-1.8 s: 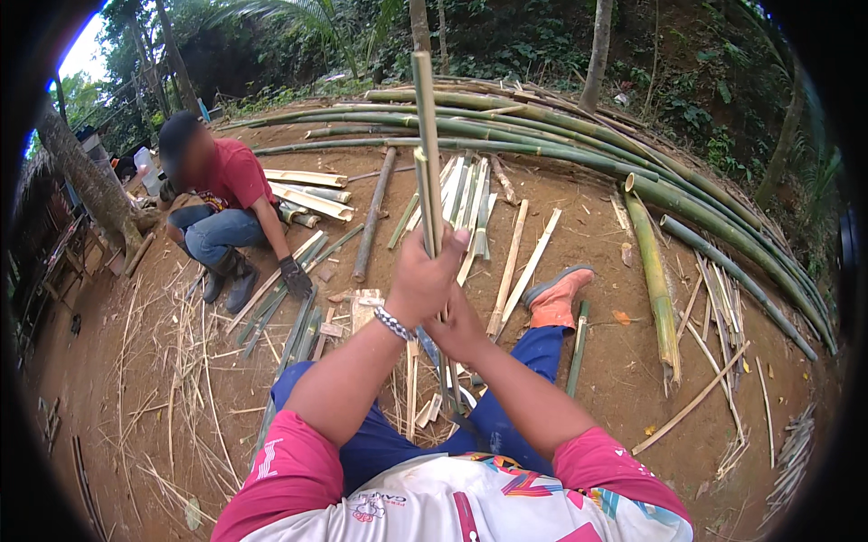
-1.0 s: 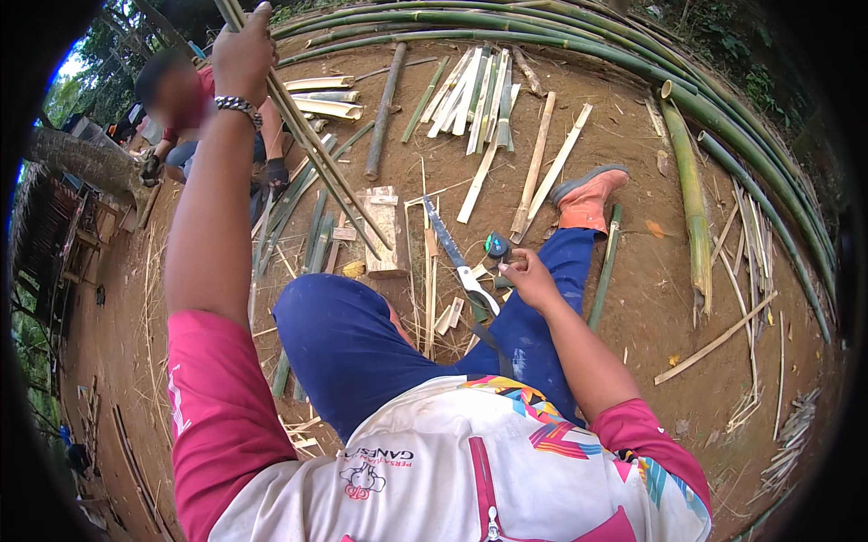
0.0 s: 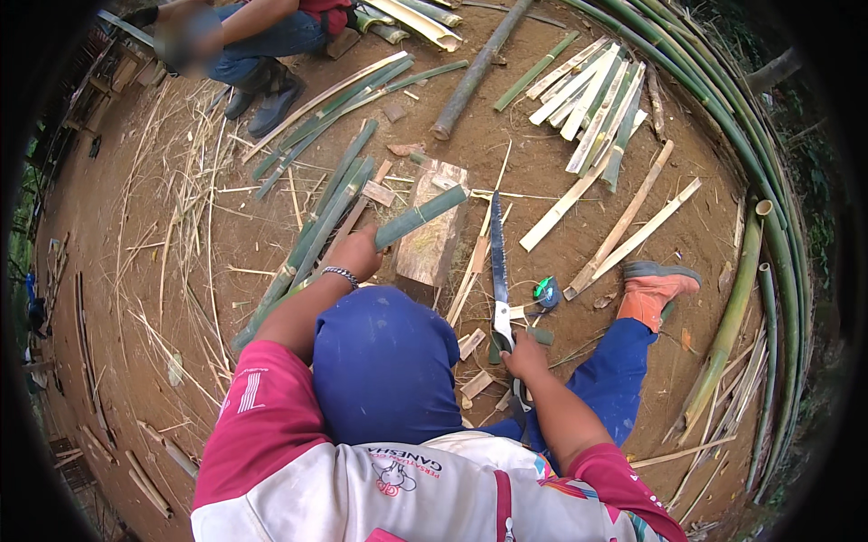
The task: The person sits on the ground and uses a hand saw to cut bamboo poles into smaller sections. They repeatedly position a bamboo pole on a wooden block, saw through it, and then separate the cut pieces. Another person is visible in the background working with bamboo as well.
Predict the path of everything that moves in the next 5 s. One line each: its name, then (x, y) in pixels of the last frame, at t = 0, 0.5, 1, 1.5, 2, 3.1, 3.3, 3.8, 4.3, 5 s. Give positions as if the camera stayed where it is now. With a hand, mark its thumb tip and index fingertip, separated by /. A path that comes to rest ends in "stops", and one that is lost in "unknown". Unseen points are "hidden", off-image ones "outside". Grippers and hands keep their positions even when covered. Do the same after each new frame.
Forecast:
long green split bamboo strip: (346, 248) (349, 273) (345, 274) (344, 275) (344, 276) (350, 263) stops
hand saw with white and black handle: (502, 312) (502, 315) (494, 289) (460, 302) (448, 305) (470, 285) (476, 297) (466, 279) (466, 279) (457, 257)
right hand: (502, 354)/(518, 335) (508, 360)/(520, 342) (500, 350)/(511, 322) (482, 354)/(492, 332) (477, 353)/(486, 333) (493, 335)/(502, 318) (501, 343)/(510, 325) (490, 322)/(498, 310) (488, 324)/(497, 311) (481, 305)/(493, 301)

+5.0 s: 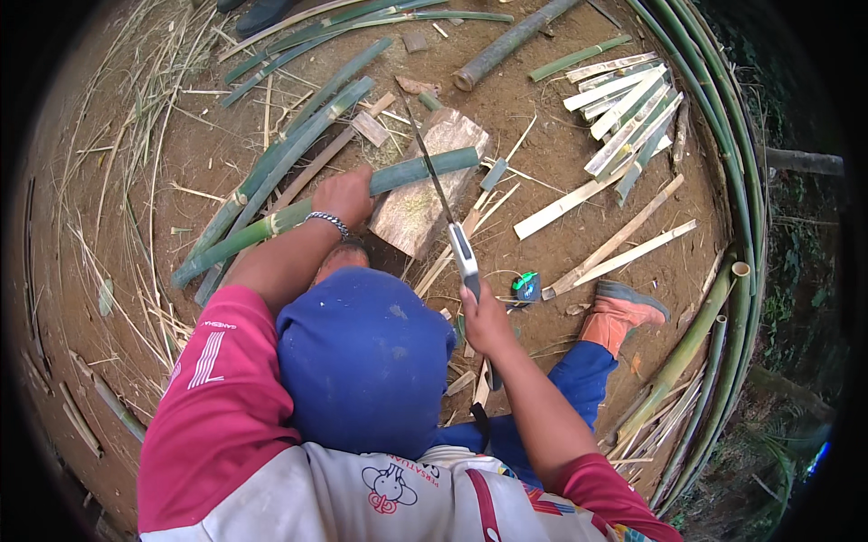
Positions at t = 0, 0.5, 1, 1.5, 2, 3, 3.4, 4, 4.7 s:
hand saw with white and black handle: (457, 237) (451, 228) (444, 203) (442, 188) (437, 183) (437, 178) (440, 192) (439, 198) (470, 301)
right hand: (463, 292)/(473, 288) (455, 291)/(467, 288) (451, 266)/(462, 266) (449, 254)/(461, 256) (447, 248)/(459, 253) (442, 244)/(455, 249) (447, 257)/(459, 261) (446, 261)/(460, 263) (466, 331)/(477, 325)

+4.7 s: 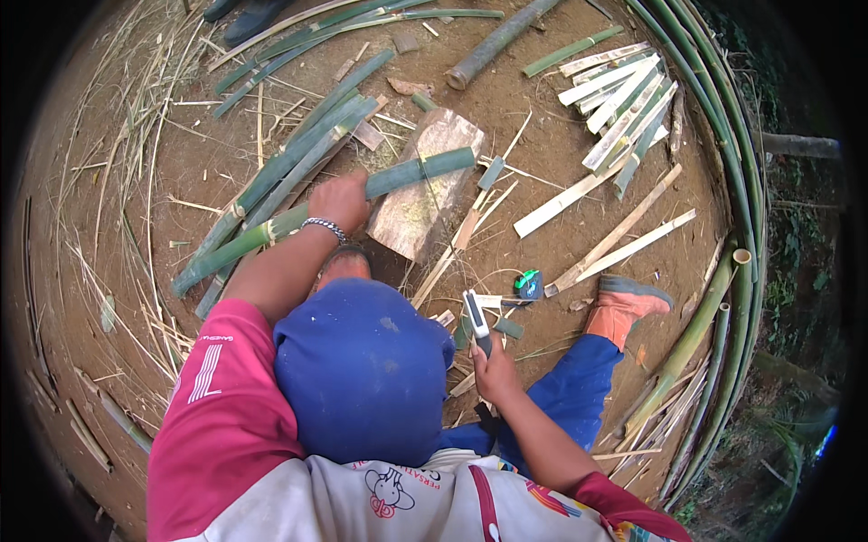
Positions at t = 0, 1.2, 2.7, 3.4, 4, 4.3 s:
long green split bamboo strip: (317, 209) (318, 207) (316, 209) (320, 206) (316, 202) (293, 216)
hand saw with white and black handle: (473, 304) (434, 191) (446, 237) (442, 231) (420, 204) (442, 273)
right hand: (470, 334)/(481, 327) (445, 256)/(457, 257) (452, 291)/(466, 287) (447, 284)/(460, 283) (438, 261)/(450, 263) (450, 309)/(460, 308)

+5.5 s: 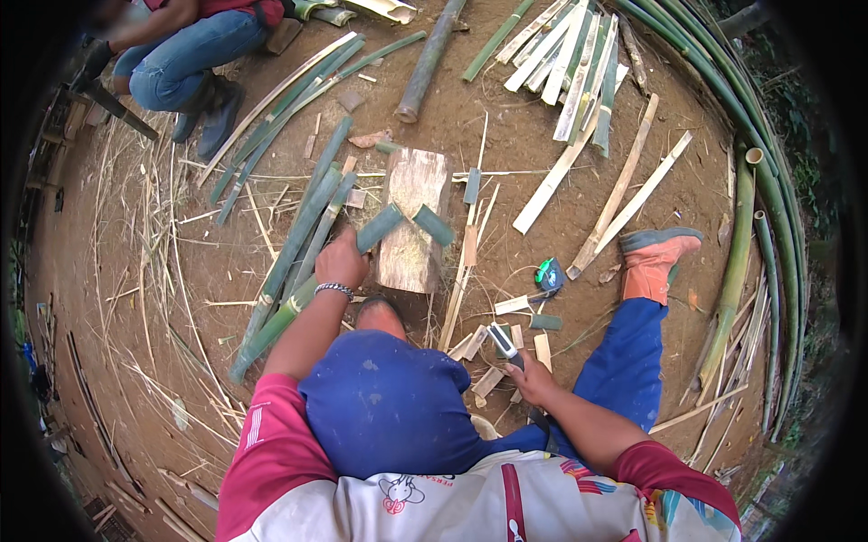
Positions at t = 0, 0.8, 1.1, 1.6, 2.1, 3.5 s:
long green split bamboo strip: (312, 287) (303, 315) (289, 308) (211, 353) (202, 261) (217, 286)
hand saw with white and black handle: (499, 336) (472, 298) stops
left hand: (359, 252)/(351, 243) (345, 290)/(337, 275) (346, 280)/(326, 263) (211, 274)/(191, 264) (207, 214)/(190, 210) (121, 240)/(136, 230)
right hand: (504, 361)/(513, 350) (427, 300)/(441, 254) (387, 279)/(385, 263) (485, 380)/(487, 364) (482, 395)/(485, 372) (568, 258)/(584, 255)

